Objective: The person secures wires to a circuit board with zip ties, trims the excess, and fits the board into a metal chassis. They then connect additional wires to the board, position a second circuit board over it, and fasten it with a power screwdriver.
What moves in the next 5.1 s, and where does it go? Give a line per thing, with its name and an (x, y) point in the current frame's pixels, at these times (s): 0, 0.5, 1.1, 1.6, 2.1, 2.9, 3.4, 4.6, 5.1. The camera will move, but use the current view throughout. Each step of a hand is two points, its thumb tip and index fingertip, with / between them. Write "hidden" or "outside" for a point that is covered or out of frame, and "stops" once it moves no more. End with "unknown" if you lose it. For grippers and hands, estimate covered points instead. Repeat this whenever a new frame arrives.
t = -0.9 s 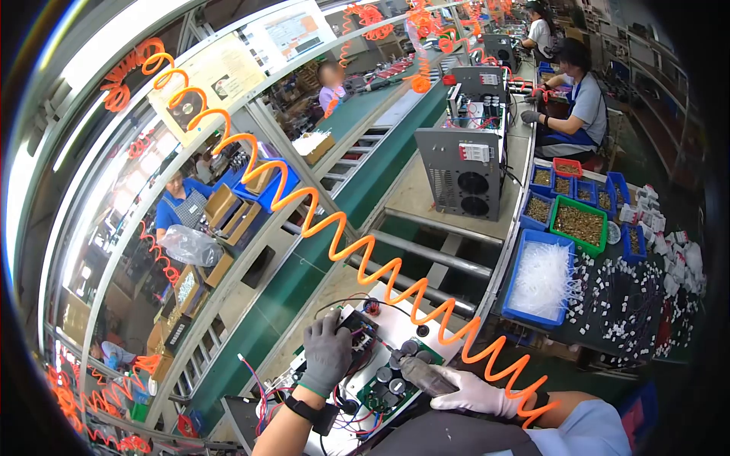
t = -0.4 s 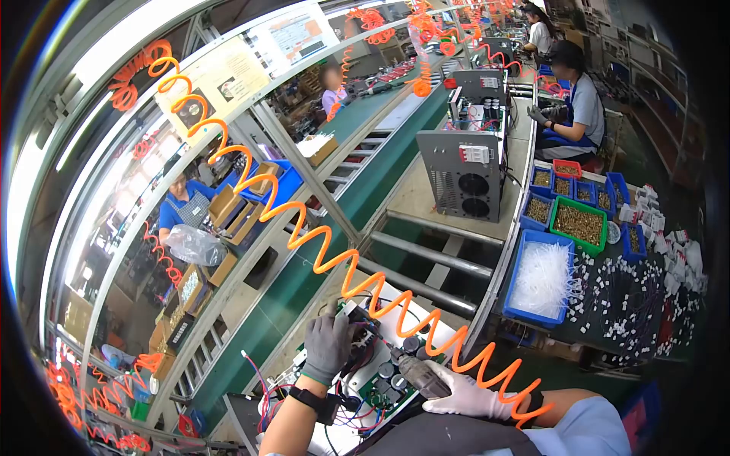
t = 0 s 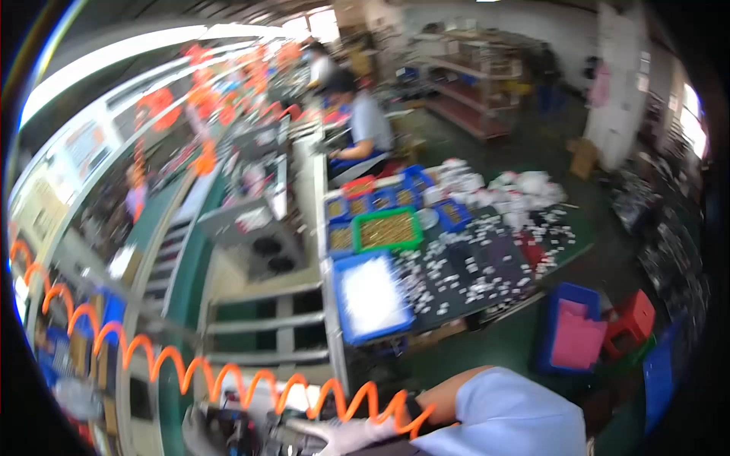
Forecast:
grey pneumatic screwdriver on orange coiled hose: (294, 439) (296, 434) (292, 433) (292, 432) (298, 431) (382, 392) (355, 363) hidden hidden
left hand: (209, 413)/(197, 403) (214, 422)/(200, 407) (217, 428)/(213, 416) (222, 425)/(215, 419) (221, 427)/(216, 421) outside outside (181, 450)/(169, 440) (232, 438)/(216, 421)
right hand: outside/(285, 424) outside/(294, 416) outside/(292, 415) (306, 455)/(291, 416) (317, 454)/(296, 420) (371, 385)/(371, 390) (341, 362)/(345, 361) (281, 379)/(280, 383) (254, 420)/(245, 414)

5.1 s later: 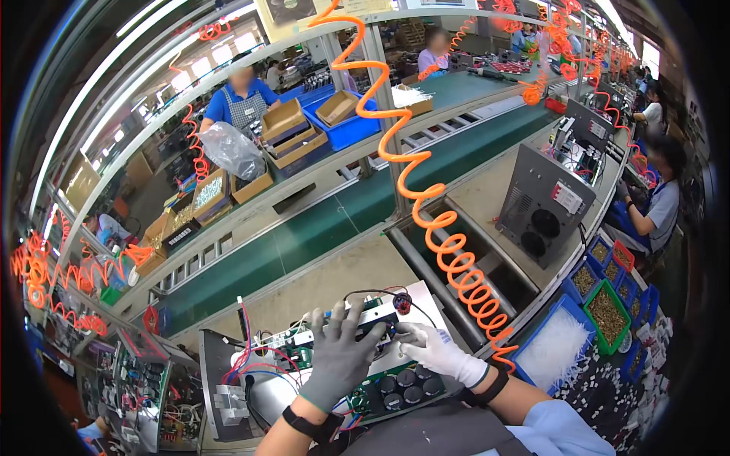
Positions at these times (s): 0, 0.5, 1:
left hand: (371, 350)/(381, 328) (374, 348)/(381, 328) (315, 357)/(311, 341)
right hand: (402, 349)/(395, 330) (417, 339)/(410, 324) (389, 296)/(386, 287)

